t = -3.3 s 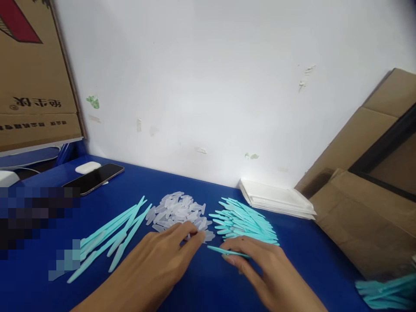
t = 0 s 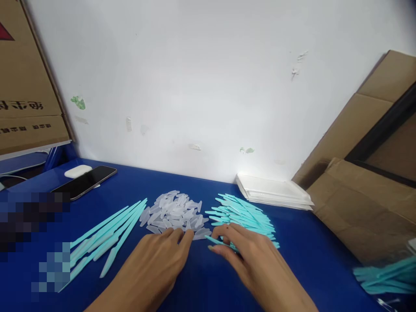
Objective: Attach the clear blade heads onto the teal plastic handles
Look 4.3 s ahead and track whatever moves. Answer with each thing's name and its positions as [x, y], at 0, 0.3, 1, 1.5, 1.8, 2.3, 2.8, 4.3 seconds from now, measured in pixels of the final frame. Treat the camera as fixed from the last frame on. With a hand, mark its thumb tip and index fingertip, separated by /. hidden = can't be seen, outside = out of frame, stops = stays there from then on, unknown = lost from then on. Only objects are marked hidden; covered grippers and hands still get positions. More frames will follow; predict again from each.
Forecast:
teal plastic handle: [224, 245] [224, 249] [225, 244] [225, 248] [226, 257] [227, 255] [243, 243] [224, 272]
clear blade head: hidden hidden [200, 232] [203, 236] [207, 244] [208, 240] hidden hidden
left hand: [164, 248]/[182, 247] [166, 243]/[190, 236] [177, 241]/[196, 233] [183, 248]/[199, 239] [185, 254]/[201, 244] [180, 252]/[200, 242] unknown
right hand: [216, 247]/[212, 240] [217, 244]/[211, 246] [223, 241]/[213, 246] [221, 246]/[221, 269] [221, 254]/[210, 223] [226, 249]/[215, 222] [236, 239]/[227, 216] [221, 269]/[213, 231]

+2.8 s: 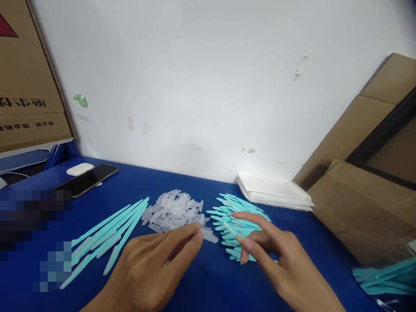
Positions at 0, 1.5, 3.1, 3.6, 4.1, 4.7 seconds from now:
teal plastic handle: [246, 243] [228, 271] hidden hidden hidden hidden
teal plastic handle: hidden hidden [250, 259] [248, 258] [229, 248] [226, 242]
right hand: [240, 239]/[230, 216] [224, 268]/[215, 231] [245, 252]/[247, 258] [243, 252]/[246, 258] [234, 248]/[226, 247] [234, 244]/[224, 244]

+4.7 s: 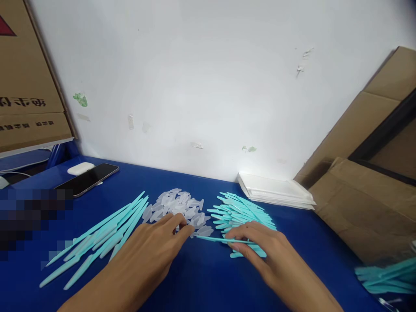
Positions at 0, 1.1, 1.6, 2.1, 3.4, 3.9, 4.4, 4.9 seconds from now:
teal plastic handle: [226, 241] [218, 250] [160, 235] [109, 221] stops
teal plastic handle: hidden hidden hidden hidden [250, 233] [249, 235] [246, 242] [224, 254]
left hand: [160, 242]/[191, 238] [165, 251]/[210, 237] unknown
right hand: [233, 243]/[224, 242] [224, 253]/[208, 246] [257, 266]/[244, 248] [262, 258]/[252, 246] [245, 236]/[244, 237] [243, 232]/[241, 232] [237, 238]/[233, 240] [219, 256]/[213, 255]

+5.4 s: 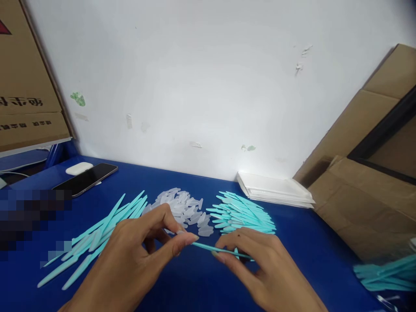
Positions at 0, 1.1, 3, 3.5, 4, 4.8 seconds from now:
teal plastic handle: [220, 250] [228, 271] hidden hidden hidden hidden
teal plastic handle: hidden hidden [241, 279] [223, 260] [222, 251] [222, 258]
clear blade head: hidden hidden [170, 234] [178, 243] [191, 247] [206, 258]
left hand: [193, 231]/[177, 244] [213, 257]/[208, 292] [151, 243]/[167, 236] [166, 244]/[175, 248] [174, 247]/[186, 251] [181, 264]/[207, 263]
right hand: [219, 251]/[215, 255] [217, 279]/[208, 278] [240, 276]/[239, 277] [230, 261]/[226, 265] [227, 250]/[222, 253] [228, 256]/[220, 259]

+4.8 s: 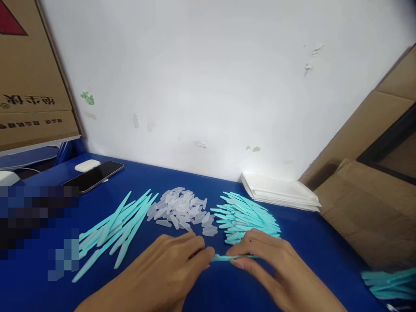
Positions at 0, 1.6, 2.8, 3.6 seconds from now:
teal plastic handle: [229, 258] [145, 218] stops
teal plastic handle: hidden [251, 269] [235, 247] [240, 254]
clear blade head: [213, 257] hidden [146, 240] [146, 240]
clear blade head: hidden [187, 227] [207, 243] [224, 253]
left hand: [188, 262]/[213, 262] [153, 243]/[188, 221] [179, 250]/[196, 248] [199, 260]/[221, 253]
right hand: [234, 257]/[226, 259] [253, 269]/[248, 265] [232, 245]/[228, 249] [229, 257]/[223, 258]

